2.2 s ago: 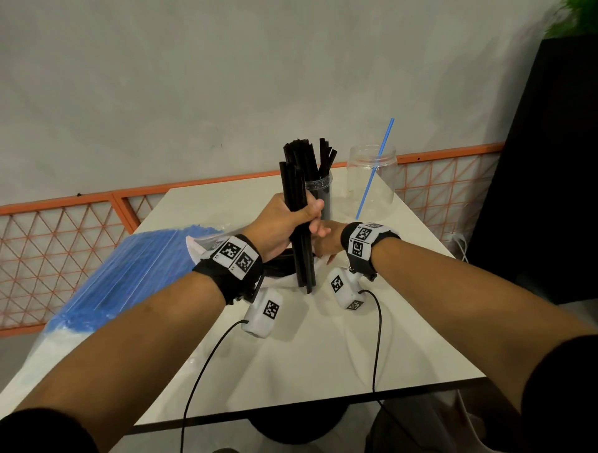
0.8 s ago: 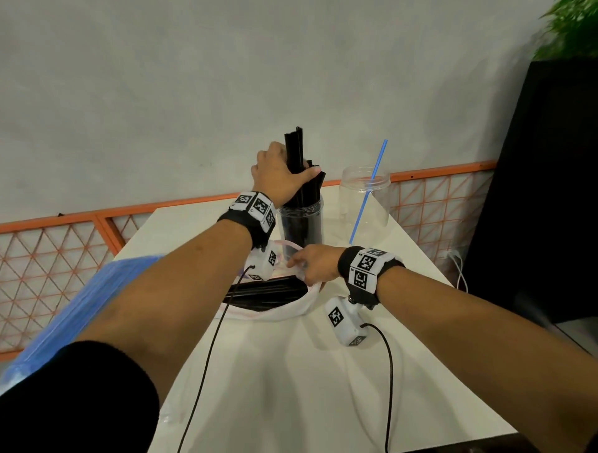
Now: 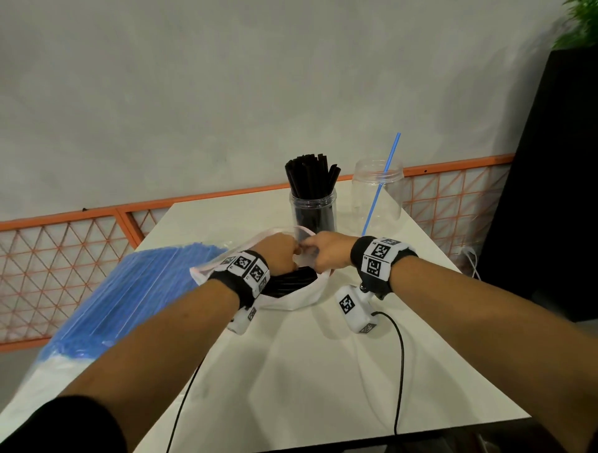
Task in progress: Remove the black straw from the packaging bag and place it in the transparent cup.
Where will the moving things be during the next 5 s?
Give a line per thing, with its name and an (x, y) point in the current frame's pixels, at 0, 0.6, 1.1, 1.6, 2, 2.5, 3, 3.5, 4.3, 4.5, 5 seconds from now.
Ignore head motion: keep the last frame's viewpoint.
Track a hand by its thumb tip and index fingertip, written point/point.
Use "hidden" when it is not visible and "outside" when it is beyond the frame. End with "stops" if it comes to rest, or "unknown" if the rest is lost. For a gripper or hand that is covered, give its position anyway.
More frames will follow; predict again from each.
bunch of black straws: hidden (299, 270) (291, 258) (277, 204) (300, 266) (290, 229) (279, 120) (304, 169) hidden hidden hidden
clear bag with pink edge: (269, 276) (267, 271) (268, 276) (270, 269) (253, 260) (259, 265) (276, 266) (285, 272) (274, 285) (273, 270) (272, 268)
left hand: (296, 265)/(296, 258) (303, 275)/(299, 273) (296, 267)/(295, 265) (292, 170)/(293, 179) (326, 245)/(326, 249) (310, 202)/(312, 212) (295, 97)/(295, 107) (323, 160)/(299, 126) (309, 269)/(305, 271) (308, 278)/(308, 271) (295, 275)/(299, 266)
right hand: (318, 269)/(300, 250) (324, 267)/(307, 267) (329, 272)/(320, 267) (319, 258)/(307, 252) (310, 234)/(308, 208) (309, 217)/(313, 207) (325, 224)/(316, 215) (322, 229)/(315, 209) (319, 286)/(307, 253) (327, 276)/(306, 236) (330, 264)/(310, 244)

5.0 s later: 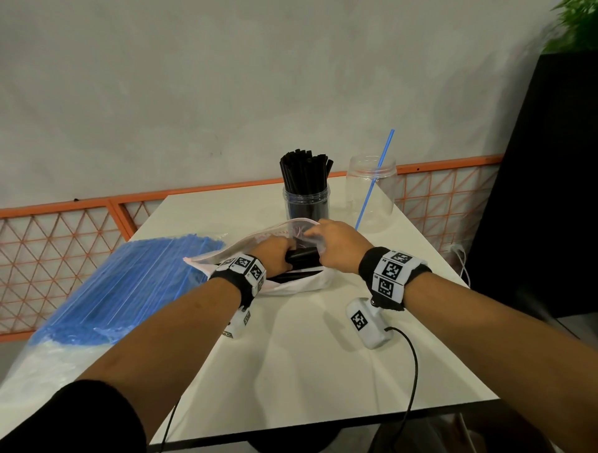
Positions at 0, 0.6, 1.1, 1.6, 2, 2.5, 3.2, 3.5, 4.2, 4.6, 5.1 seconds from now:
bunch of black straws: (295, 259) (275, 226) (280, 199) (294, 258) (276, 141) (300, 135) hidden hidden hidden hidden hidden
clear bag with pink edge: (266, 258) (265, 263) (274, 261) (253, 254) (270, 257) (278, 260) (279, 257) (280, 258) (265, 264) (263, 256) (263, 262)
left hand: (288, 266)/(293, 257) (303, 208)/(294, 223) (300, 168)/(302, 187) (319, 249)/(315, 254) (293, 126)/(294, 137) (322, 120)/(319, 134) (317, 141)/(321, 138) (326, 154)/(316, 150) (299, 267)/(300, 263) (299, 271)/(296, 273) (304, 245)/(297, 247)
right hand: (323, 255)/(304, 235) (314, 253)/(301, 235) (308, 256)/(302, 242) (307, 239)/(309, 222) (314, 235)/(309, 192) (313, 234)/(310, 193) (316, 237)/(309, 195) (315, 234)/(308, 191) (319, 257)/(311, 238) (318, 260)/(309, 231) (321, 258)/(309, 236)

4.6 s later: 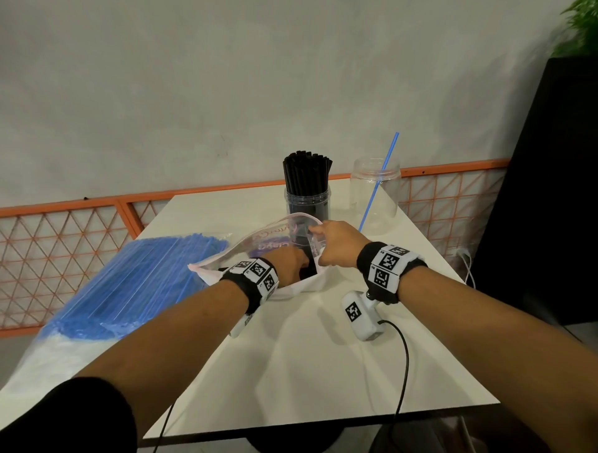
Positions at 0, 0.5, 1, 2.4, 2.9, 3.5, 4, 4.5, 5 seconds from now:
bunch of black straws: hidden (292, 236) (295, 233) (301, 121) (308, 136) (305, 155) hidden hidden hidden
clear bag with pink edge: (266, 256) (266, 262) (263, 268) (270, 257) (273, 258) (275, 256) (275, 259) (274, 266) (272, 254)
left hand: (301, 272)/(298, 273) (306, 246)/(299, 248) (318, 198)/(319, 214) (320, 97)/(319, 111) (328, 118)/(324, 133) (312, 127)/(315, 101) (322, 162)/(311, 138) (315, 163)/(321, 158) (311, 274)/(308, 260)
right hand: (321, 261)/(312, 231) (324, 259)/(312, 237) (313, 252)/(312, 250) (314, 232)/(305, 198) (314, 228)/(306, 202) (313, 231)/(305, 196) (311, 231)/(307, 193) (323, 251)/(314, 243) (315, 265)/(307, 231)

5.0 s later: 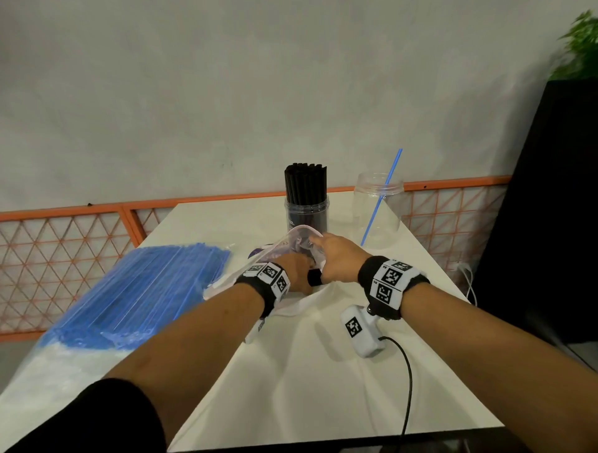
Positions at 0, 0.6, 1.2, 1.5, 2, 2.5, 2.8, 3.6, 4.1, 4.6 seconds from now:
bunch of black straws: (312, 277) (305, 264) (284, 238) (287, 240) (291, 229) (286, 132) (301, 138) (295, 142) (296, 147) (301, 162)
clear bag with pink edge: (276, 266) (273, 268) (278, 270) (278, 271) (287, 273) stops
left hand: (313, 287)/(311, 273) (317, 263)/(316, 260) (302, 198)/(297, 221) (303, 207)/(300, 228) (310, 204)/(309, 230) (304, 101)/(295, 123) (320, 111)/(312, 133) (311, 118)/(305, 139) (310, 124)/(307, 143) (319, 146)/(307, 154)
right hand: (318, 279)/(311, 244) (332, 265)/(319, 255) (305, 259)/(306, 237) (313, 246)/(310, 215) (311, 240)/(311, 203) (316, 235)/(309, 205) (313, 230)/(310, 208) (308, 224)/(307, 199) (305, 225)/(300, 201) (318, 228)/(306, 205)

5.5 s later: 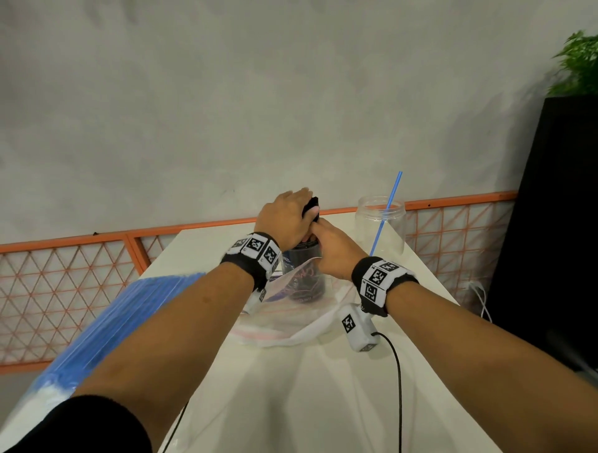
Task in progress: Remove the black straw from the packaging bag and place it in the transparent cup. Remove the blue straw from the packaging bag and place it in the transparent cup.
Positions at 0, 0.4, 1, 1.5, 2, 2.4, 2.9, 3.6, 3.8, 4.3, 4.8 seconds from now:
clear bag with pink edge: (286, 311) (286, 311) (296, 355) (292, 366) (299, 370) stops
bag of blue straws: (112, 322) (112, 322) (112, 322) (112, 322) (112, 322) (112, 322) (139, 332) (139, 309) (121, 276) (128, 213) (270, 138)
transparent cup with one blue straw: (379, 233) (379, 233) (379, 233) (379, 233) (379, 233) (379, 233) (381, 229) (249, 132) (225, 232) (239, 286) (230, 296)
left hand: (315, 205)/(311, 194) (320, 211)/(305, 190) (305, 345)/(306, 332) (267, 377)/(276, 339) (239, 312)/(247, 311) (181, 301)/(169, 301) (197, 350)/(170, 320) (137, 309)/(130, 283) (107, 282)/(100, 265) (109, 224)/(101, 187) (210, 132)/(208, 98)
right hand: (313, 265)/(302, 240) (322, 274)/(310, 249) (321, 362)/(298, 321) (336, 379)/(322, 342) (317, 261)/(319, 251) (371, 228)/(369, 203) (370, 223)/(371, 213) (261, 141)/(263, 118) (228, 235)/(222, 217) (227, 277)/(222, 249) (238, 142)/(189, 60)

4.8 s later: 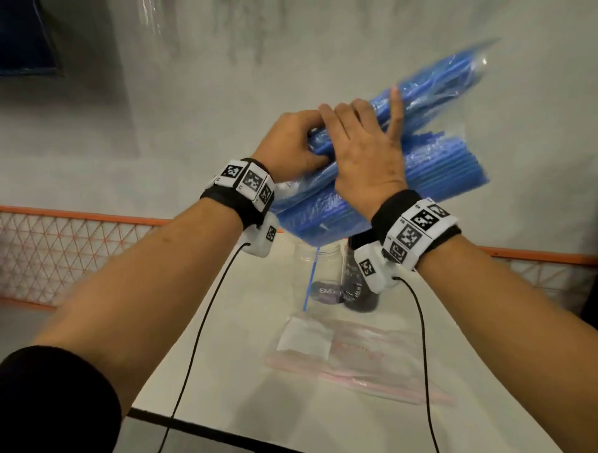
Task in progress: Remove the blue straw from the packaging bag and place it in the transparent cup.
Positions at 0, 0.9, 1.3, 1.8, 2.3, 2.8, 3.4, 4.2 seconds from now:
bag of blue straws: (381, 163) (369, 276) (379, 269) (376, 266) (369, 264) (366, 266) (366, 268) (361, 271)
left hand: (330, 154)/(332, 130) (361, 206)/(361, 196) (436, 178)/(434, 158) (353, 152)/(352, 159) (290, 161)/(310, 159) (325, 211)/(322, 187) (301, 205)/(303, 208) (302, 208)/(312, 214)
right hand: (348, 163)/(333, 106) (396, 214)/(411, 199) (430, 175)/(429, 180) (458, 160)/(452, 163) (468, 163)/(460, 165) (405, 183)/(412, 178) (376, 212)/(375, 215) (360, 220)/(364, 216)

